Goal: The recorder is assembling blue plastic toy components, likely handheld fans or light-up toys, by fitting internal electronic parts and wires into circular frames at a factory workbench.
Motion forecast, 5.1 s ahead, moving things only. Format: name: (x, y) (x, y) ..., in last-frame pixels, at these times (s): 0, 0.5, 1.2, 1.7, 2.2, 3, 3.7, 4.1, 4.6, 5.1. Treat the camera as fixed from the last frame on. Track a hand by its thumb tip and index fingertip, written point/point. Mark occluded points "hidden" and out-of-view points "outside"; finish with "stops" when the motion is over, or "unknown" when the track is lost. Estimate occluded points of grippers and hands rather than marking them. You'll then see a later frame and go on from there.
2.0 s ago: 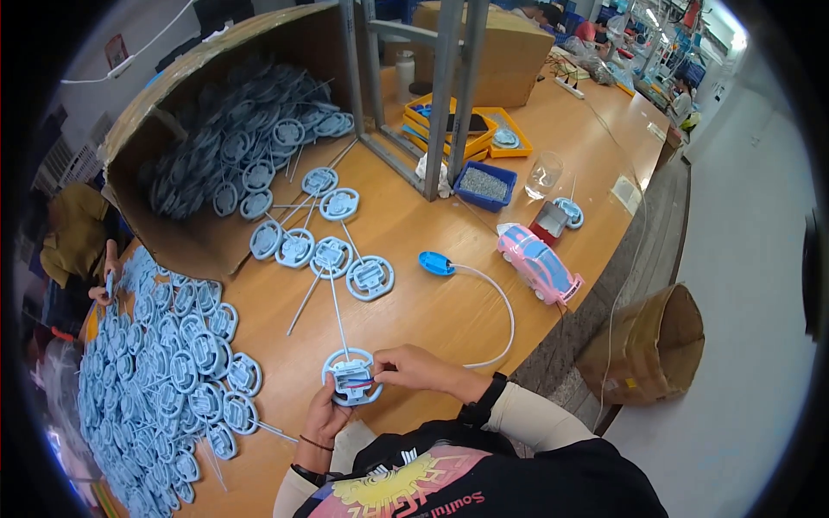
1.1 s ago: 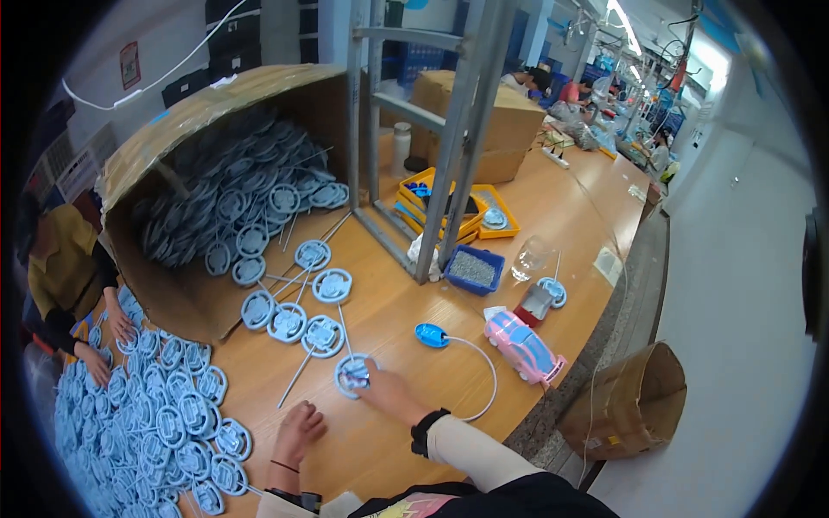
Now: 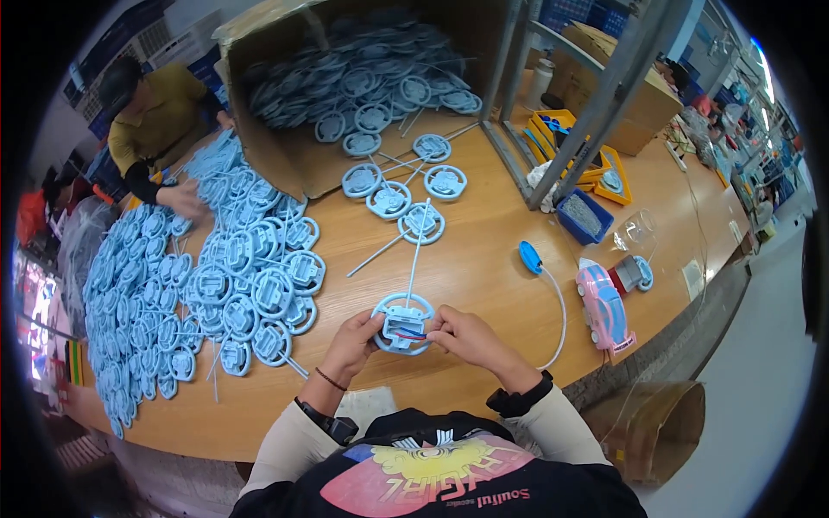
light blue toy steering wheel with antenna: (404, 324) (397, 332) (397, 321) (387, 324) hidden hidden hidden hidden hidden hidden
light blue toy steering wheel with antenna: (421, 223) (421, 223) (421, 223) (421, 223) (421, 223) (417, 333) (390, 295) (400, 315) (417, 317) (399, 336)
white test cable with blue battery pack and red and blue leads: (563, 324) (567, 326) (564, 321) (561, 319) (574, 317) (564, 336) (562, 345) (570, 336) (572, 339) (569, 348)
left hand: (381, 314)/(391, 313) (371, 319)/(393, 319) (368, 313)/(387, 311) (357, 312)/(376, 311) (332, 234)/(334, 224) (389, 356)/(423, 331) (364, 299)/(373, 294) (373, 306)/(381, 300) (393, 306)/(402, 301) (375, 322)/(393, 322)
right hand: (432, 332)/(440, 332) (422, 339)/(429, 332) (422, 333)/(429, 328) (412, 336)/(419, 332) (435, 335)/(440, 335) (424, 315)/(425, 321) (447, 312)/(440, 313) (443, 333)/(452, 331) (445, 337)/(454, 334) (430, 353)/(439, 347)

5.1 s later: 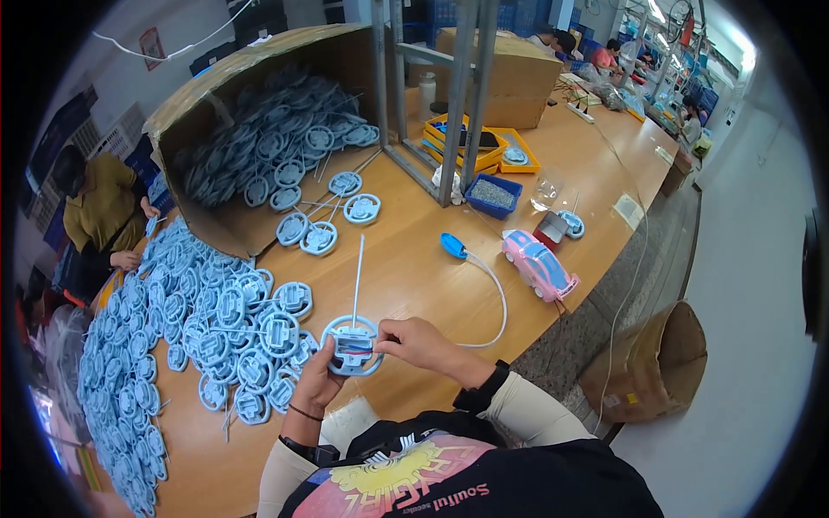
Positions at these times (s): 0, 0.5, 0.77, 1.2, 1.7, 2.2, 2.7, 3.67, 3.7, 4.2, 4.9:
light blue toy steering wheel with antenna: (352, 346) (295, 346) (282, 337) hidden hidden hidden hidden hidden hidden hidden hidden
light blue toy steering wheel with antenna: (319, 238) (319, 238) (319, 238) (321, 240) (332, 282) (371, 318) (391, 314) (380, 322) (379, 322) (385, 326) (387, 331)
white test cable with blue battery pack and red and blue leads: (504, 304) (492, 310) (490, 297) (503, 284) (526, 277) (511, 274) (516, 280) stops
left hand: (327, 338)/(344, 335) (261, 339)/(274, 332) (239, 305)/(257, 298) (337, 258)/(325, 245) (327, 288)/(323, 284) (351, 323)/(352, 320) (366, 317)/(371, 314) (353, 321)/(372, 316) (354, 321)/(373, 316) (360, 325)/(376, 322) (362, 327)/(381, 322)
right hand: (379, 348)/(386, 342) (369, 365)/(378, 361) (390, 350)/(399, 349) (405, 318)/(409, 320) (412, 304)/(415, 307) (410, 316)/(419, 315) (415, 317)/(423, 314) (405, 327)/(411, 324) (405, 327)/(412, 324) (409, 332)/(416, 329) (411, 334)/(418, 332)

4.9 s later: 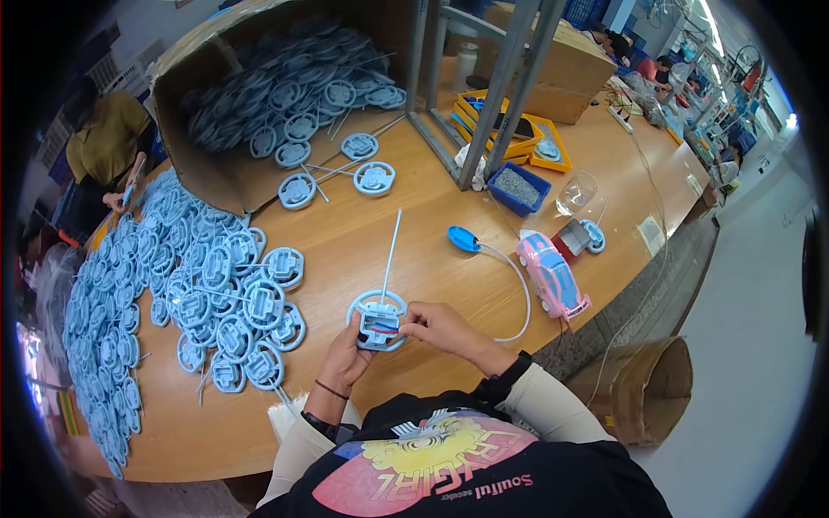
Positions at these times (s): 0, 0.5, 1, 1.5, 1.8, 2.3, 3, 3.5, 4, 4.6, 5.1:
light blue toy steering wheel with antenna: (378, 321) (296, 304) hidden hidden hidden hidden hidden hidden hidden hidden hidden
light blue toy steering wheel with antenna: (297, 190) (297, 190) (297, 192) (315, 247) (348, 286) (367, 297) (367, 308) (240, 274) hidden hidden hidden
light blue toy steering wheel with antenna: (374, 177) (374, 177) (374, 177) (374, 177) (374, 177) (374, 177) (374, 177) (374, 177) (375, 178) (372, 262) (348, 281)
white test cable with blue battery pack and red and blue leads: (527, 297) (515, 284) (509, 255) (495, 249) (489, 265) (512, 282) (523, 280) (517, 260) (513, 233) (495, 250) (481, 282)
left hand: (352, 312)/(373, 309) (264, 308)/(281, 296) (307, 214)/(295, 196) (302, 249)/(305, 247) (327, 285)/(336, 281) (343, 294)/(352, 287) (341, 301)/(363, 301) (234, 295)/(252, 275) (365, 194)/(368, 202) (362, 270)/(365, 273) (331, 294)/(341, 279)
right hand: (403, 330)/(411, 328) (386, 329)/(394, 327) (403, 321)/(410, 321) (391, 294)/(400, 296) (383, 300)/(395, 298) (399, 306)/(409, 305) (395, 316)/(402, 316) (394, 315)/(403, 315) (411, 299)/(416, 300) (393, 287)/(400, 280) (397, 285)/(402, 282)

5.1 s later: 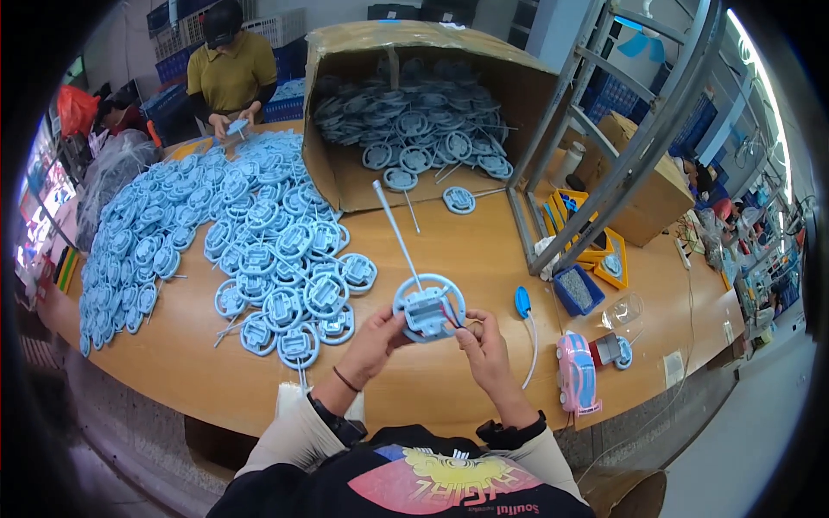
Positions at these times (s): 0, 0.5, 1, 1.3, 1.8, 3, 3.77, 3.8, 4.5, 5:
light blue toy steering wheel with antenna: (429, 308) (417, 327) (426, 332) (420, 337) (366, 329) hidden hidden hidden hidden hidden
white test cable with blue battery pack and red and blue leads: (536, 348) (541, 354) (545, 360) (556, 364) (549, 363) (555, 355) stops
large taped cardboard box of blue toy wheels: (417, 114) (417, 114) (417, 114) (417, 114) (417, 114) (417, 114) (417, 114) (417, 114) (435, 109) (431, 125)
left hand: (400, 313)/(412, 306) (394, 320)/(404, 314) (396, 321)/(406, 320) (390, 322)/(406, 324) (334, 309)/(347, 310) (300, 245)/(291, 223) (323, 273)/(323, 262) (321, 272)/(320, 261) (373, 163)/(348, 175) (344, 197)/(324, 204)

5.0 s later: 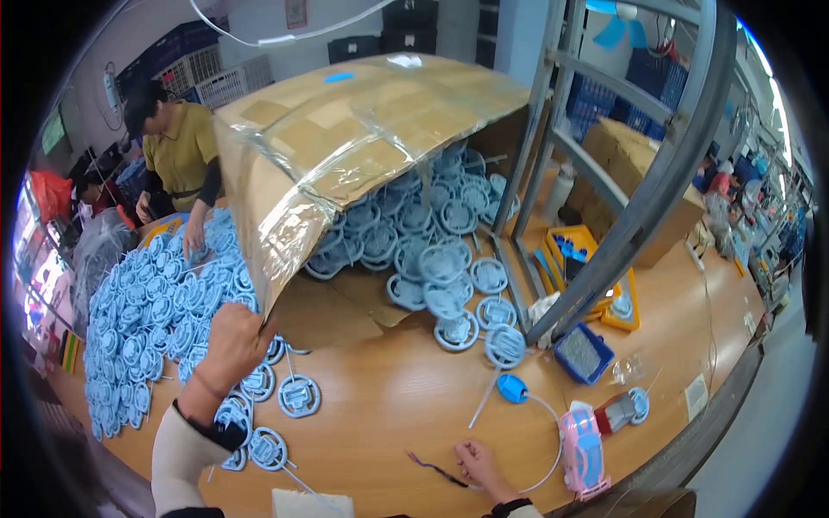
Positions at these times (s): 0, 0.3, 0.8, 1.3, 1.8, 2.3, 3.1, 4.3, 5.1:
light blue toy steering wheel with antenna: (505, 346) (505, 346) (505, 346) (505, 346) (558, 402) (538, 490) (377, 492) outside (427, 516)
large taped cardboard box of blue toy wheels: (369, 194) (326, 198) (319, 227) (336, 203) stops
left hand: (273, 324)/(254, 333) (217, 307)/(203, 308) (243, 373)/(235, 369) (259, 400)/(250, 400) (409, 484)/(403, 478) (471, 470)/(466, 449) (334, 461)/(338, 452) (401, 463)/(407, 451) (371, 471)/(392, 467)
right hand: (455, 450)/(453, 455) (451, 446)/(450, 449) (453, 445)/(453, 449) (502, 406)/(505, 400) (517, 386)/(534, 355) (456, 439)/(472, 412) (444, 472)/(441, 462) (456, 482)/(459, 476) (425, 495)/(431, 491)

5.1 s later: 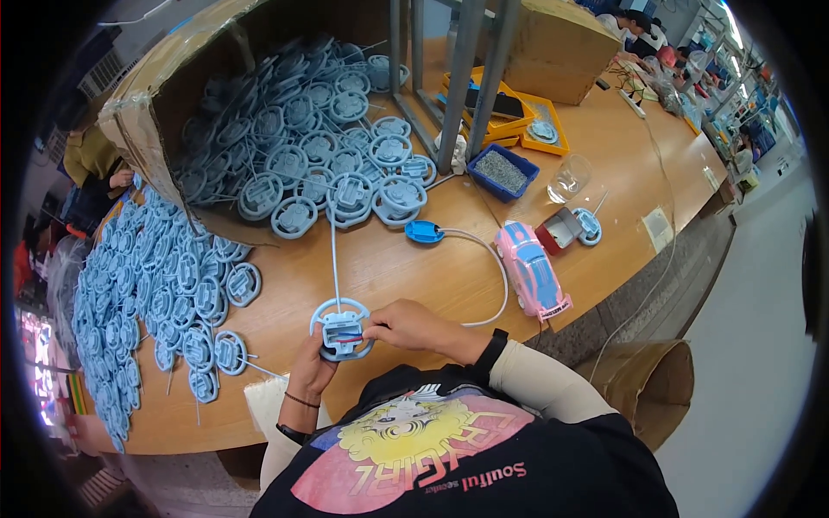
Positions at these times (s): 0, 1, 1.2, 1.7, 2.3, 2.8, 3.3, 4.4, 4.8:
light blue toy steering wheel with antenna: (342, 329) (314, 345) (323, 348) (312, 349) (306, 352) (150, 324) hidden hidden hidden
light blue toy steering wheel with antenna: (400, 197) (400, 197) (400, 197) (400, 197) (400, 197) (400, 197) (399, 198) (329, 338) (342, 350)
white test cable with blue battery pack and red and blue leads: (505, 278) (489, 275) (489, 282) (483, 304) (479, 305) (495, 315) (505, 301) (501, 291) (501, 298)
left hand: (315, 324)/(336, 318) (289, 341)/(308, 328) (296, 344)/(317, 331) (284, 344)/(307, 334) (278, 347)/(297, 339) (140, 341)/(153, 329) (403, 224)/(393, 195) (306, 331)/(315, 331) (320, 342)/(329, 341)
right hand: (366, 335)/(377, 334) (351, 345)/(364, 336) (353, 352)/(364, 341) (337, 362)/(350, 352) (333, 366)/(344, 356) (361, 361)/(367, 355) (420, 309)/(420, 309) (381, 306)/(385, 309) (380, 316)/(386, 318)

